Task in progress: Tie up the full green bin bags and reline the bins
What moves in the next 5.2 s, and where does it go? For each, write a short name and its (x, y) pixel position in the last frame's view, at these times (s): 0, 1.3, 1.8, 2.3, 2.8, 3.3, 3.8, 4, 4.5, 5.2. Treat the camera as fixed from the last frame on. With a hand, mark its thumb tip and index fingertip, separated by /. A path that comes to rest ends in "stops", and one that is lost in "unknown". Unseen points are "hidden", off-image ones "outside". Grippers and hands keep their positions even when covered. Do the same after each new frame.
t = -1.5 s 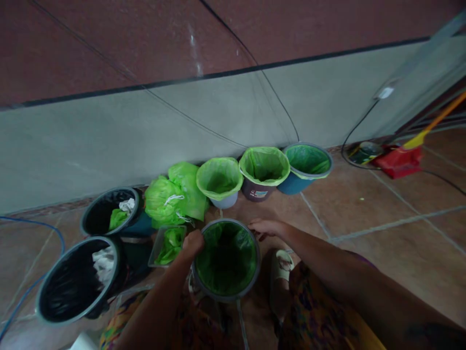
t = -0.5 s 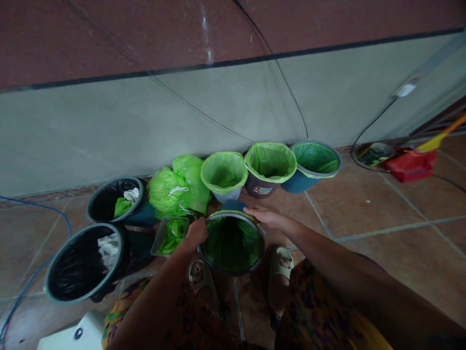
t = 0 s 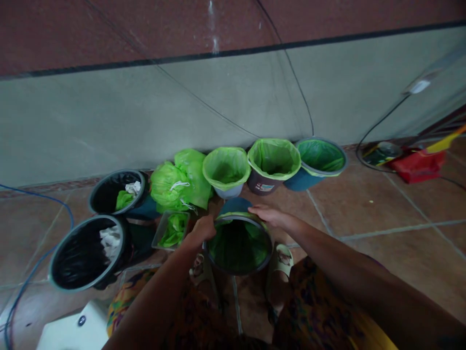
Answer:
left hand: (215, 229)/(213, 224) (231, 219)/(233, 225) (230, 220)/(230, 227) (234, 218)/(234, 223) (230, 223)/(230, 230) (232, 219)/(231, 224) (226, 218)/(226, 224) (226, 218)/(227, 224) (236, 221)/(235, 228) (225, 212)/(224, 219)

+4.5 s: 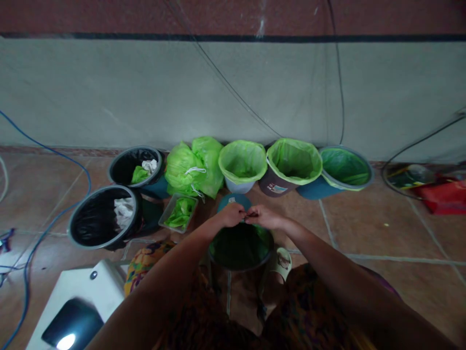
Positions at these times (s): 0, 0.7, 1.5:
left hand: (246, 215)/(243, 222) (236, 204)/(234, 211) (233, 202)/(231, 208)
right hand: (245, 222)/(245, 222) (245, 212)/(247, 215) (249, 216)/(251, 216)

